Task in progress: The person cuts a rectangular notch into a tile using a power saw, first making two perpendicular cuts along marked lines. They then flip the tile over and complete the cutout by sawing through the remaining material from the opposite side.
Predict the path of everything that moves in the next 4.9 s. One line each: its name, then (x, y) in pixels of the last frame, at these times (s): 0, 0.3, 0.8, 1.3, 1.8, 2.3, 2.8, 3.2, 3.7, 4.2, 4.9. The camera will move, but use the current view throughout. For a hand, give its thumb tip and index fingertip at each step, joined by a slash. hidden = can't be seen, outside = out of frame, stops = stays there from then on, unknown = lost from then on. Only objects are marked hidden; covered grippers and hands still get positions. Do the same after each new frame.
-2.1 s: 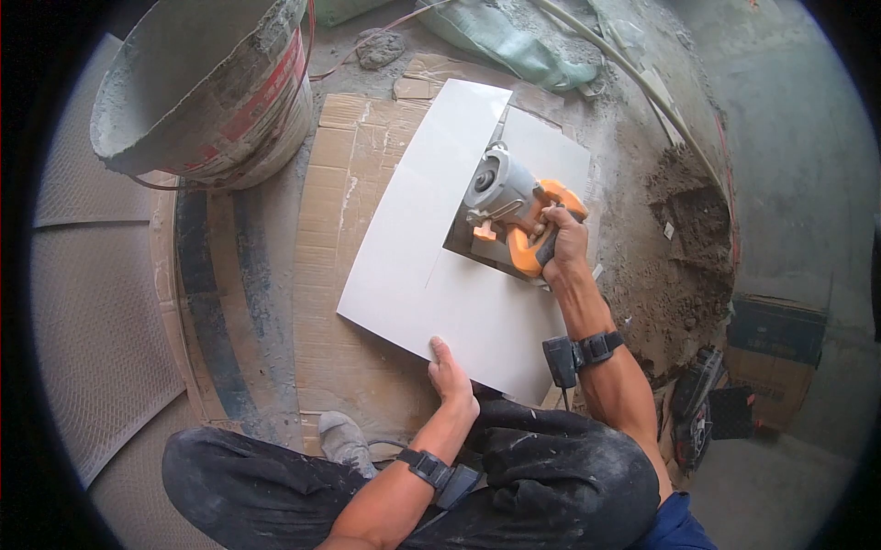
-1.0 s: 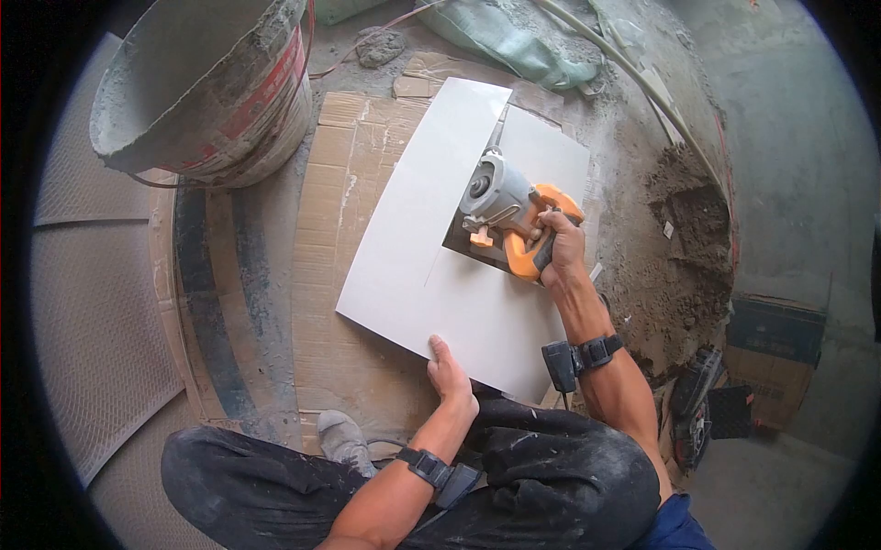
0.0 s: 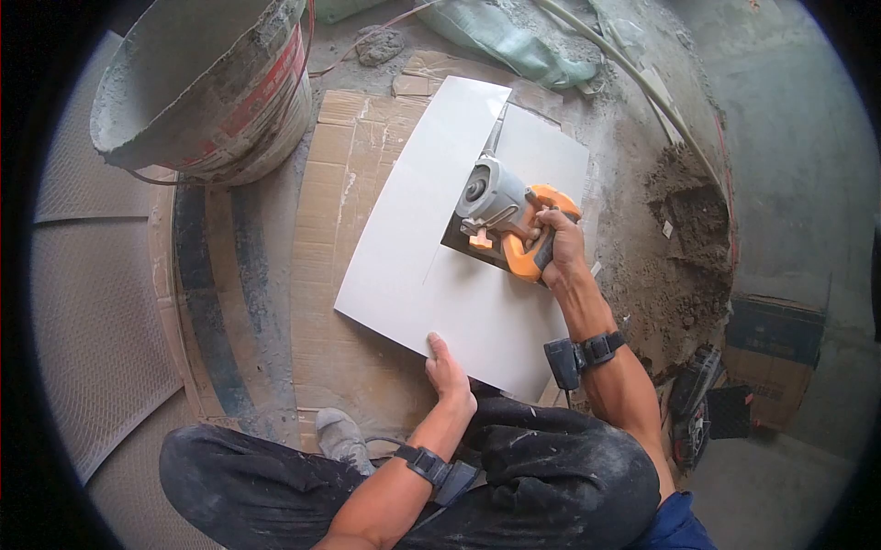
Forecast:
white L-shaped tile: (425, 257) (426, 256) (427, 257) (427, 258) (429, 257) (428, 258) (421, 264) (433, 262) (437, 260) stops
orange and gray power saw: (516, 214) (517, 215) (517, 219) (518, 221) (519, 222) (537, 217) (563, 212) (545, 208) (540, 212) (538, 217) (544, 211)
left hand: (432, 332)/(448, 340) (432, 333)/(447, 343) (434, 333)/(447, 342) (432, 334)/(448, 345) (432, 334)/(453, 345) (428, 337)/(446, 344) (425, 335)/(434, 337) (439, 339)/(447, 340) (453, 338)/(452, 337) (463, 334)/(462, 334) (459, 341)/(459, 340)
right hand: (542, 213)/(542, 211) (543, 214)/(544, 213) (545, 216)/(544, 214) (546, 218)/(544, 215) (546, 217)/(548, 218) (570, 206)/(569, 206) (593, 198)/(590, 196) (573, 200)/(567, 198) (570, 200)/(563, 199) (568, 202)/(560, 202) (575, 197)/(567, 196)

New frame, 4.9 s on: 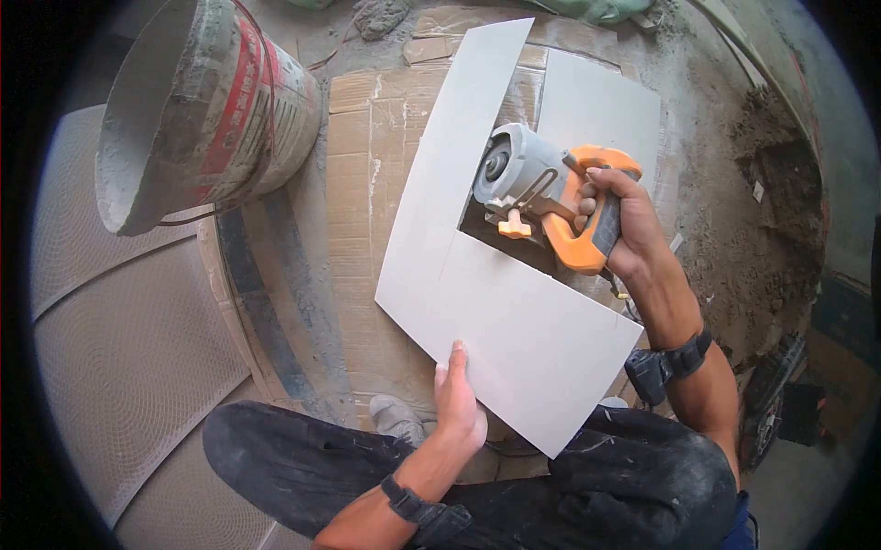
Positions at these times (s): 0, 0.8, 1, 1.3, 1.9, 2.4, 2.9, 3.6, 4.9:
left hand: (457, 345)/(470, 338) (466, 341)/(475, 340) (466, 340)/(474, 340) (467, 339)/(475, 341) (442, 342)/(455, 339) (445, 342)/(458, 338) (462, 337)/(466, 340) (473, 335)/(474, 343) (476, 334)/(476, 344)

